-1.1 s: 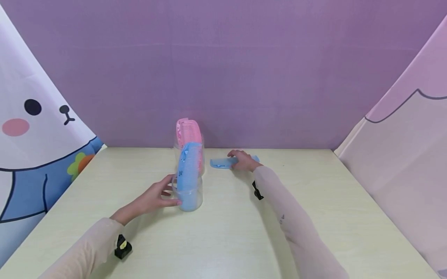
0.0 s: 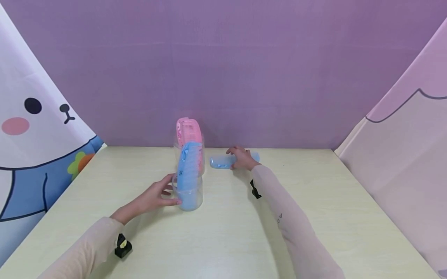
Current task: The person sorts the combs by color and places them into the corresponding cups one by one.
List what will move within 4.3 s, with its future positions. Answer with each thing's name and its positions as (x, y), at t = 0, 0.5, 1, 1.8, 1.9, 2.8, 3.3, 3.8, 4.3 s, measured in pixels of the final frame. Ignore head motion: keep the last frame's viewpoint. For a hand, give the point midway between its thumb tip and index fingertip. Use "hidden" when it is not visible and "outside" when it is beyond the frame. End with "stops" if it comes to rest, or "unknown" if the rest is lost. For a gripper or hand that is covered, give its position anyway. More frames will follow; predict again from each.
blue plastic comb: (235, 160) (236, 160) (237, 161) (235, 159) (234, 157) (228, 151) (224, 146) (224, 137) (218, 133)
right hand: (227, 161) (227, 160) (229, 160) (229, 154) (229, 152) (228, 143) (227, 138) (229, 129) (224, 125)

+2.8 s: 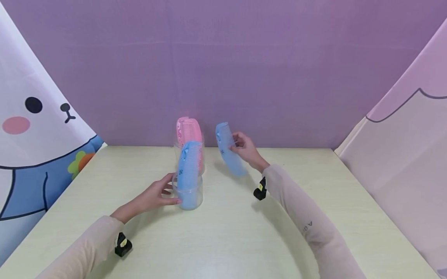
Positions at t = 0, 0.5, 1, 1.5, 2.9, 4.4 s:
blue plastic comb: (228, 150) (224, 146) (224, 136) (218, 133) (190, 166) (188, 171)
right hand: (228, 143) (227, 138) (229, 128) (224, 125) (196, 157) (198, 155)

